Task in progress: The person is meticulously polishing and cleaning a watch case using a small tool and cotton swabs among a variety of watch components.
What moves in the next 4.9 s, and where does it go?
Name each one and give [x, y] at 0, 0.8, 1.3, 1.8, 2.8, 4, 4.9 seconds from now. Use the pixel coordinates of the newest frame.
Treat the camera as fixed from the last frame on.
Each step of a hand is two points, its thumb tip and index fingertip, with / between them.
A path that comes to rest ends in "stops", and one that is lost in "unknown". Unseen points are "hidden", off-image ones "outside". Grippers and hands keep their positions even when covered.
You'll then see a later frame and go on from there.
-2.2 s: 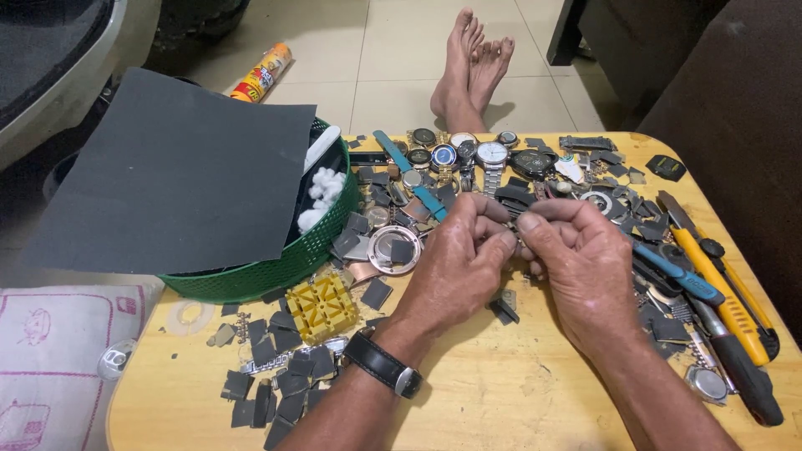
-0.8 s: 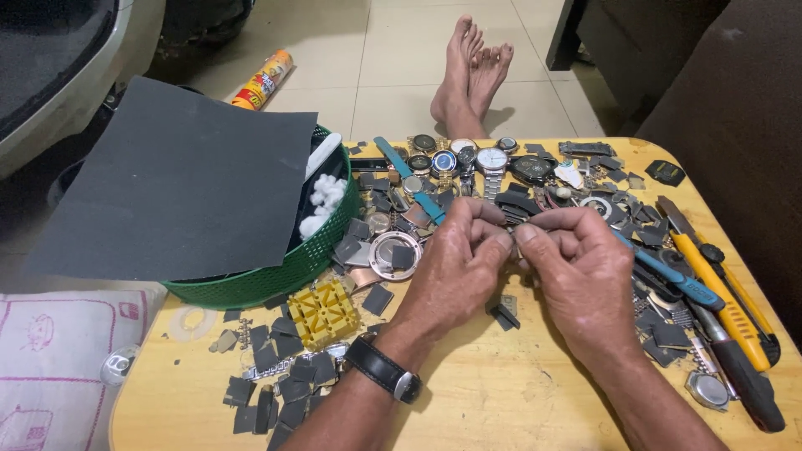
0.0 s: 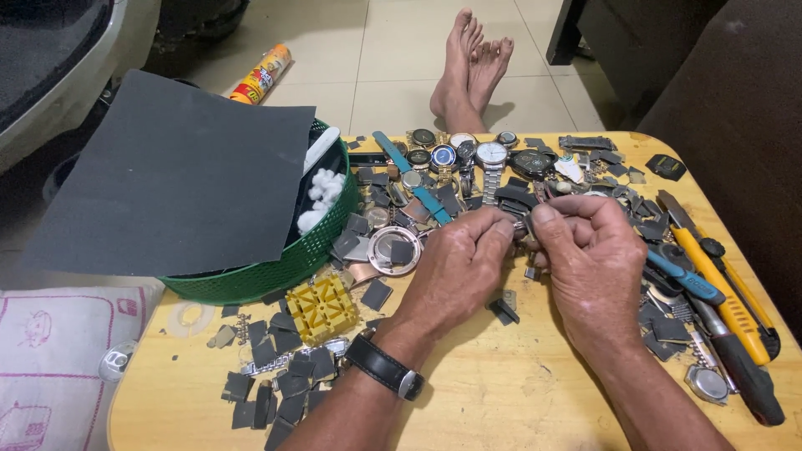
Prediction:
right hand: [544, 206]/[557, 200] [526, 219]/[538, 211] [533, 217]/[541, 209] [527, 220]/[538, 213] [527, 223]/[536, 213] [541, 212]/[550, 201] [532, 220]/[543, 211]

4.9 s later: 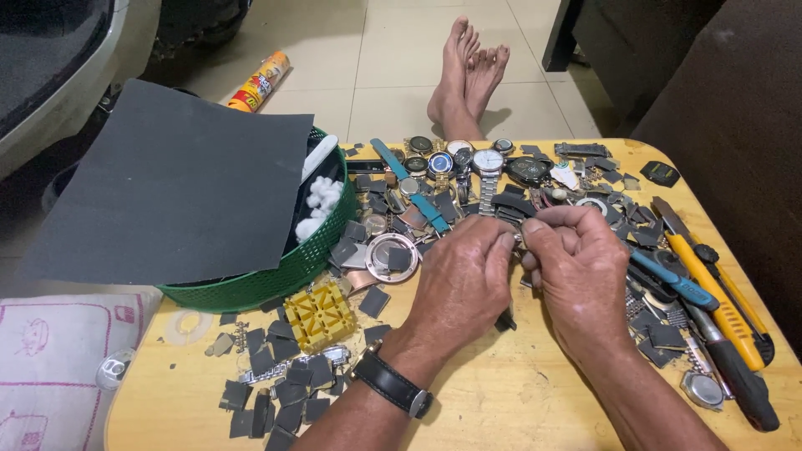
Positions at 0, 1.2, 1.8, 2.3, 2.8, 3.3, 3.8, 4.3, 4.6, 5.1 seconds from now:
right hand: [530, 225]/[541, 216] [531, 221]/[540, 206] [524, 223]/[536, 212] [535, 219]/[548, 207] [525, 224]/[538, 211] [524, 221]/[539, 210] [531, 216]/[547, 205] [527, 222]/[542, 212] [543, 211]/[549, 207] [531, 227]/[540, 211]

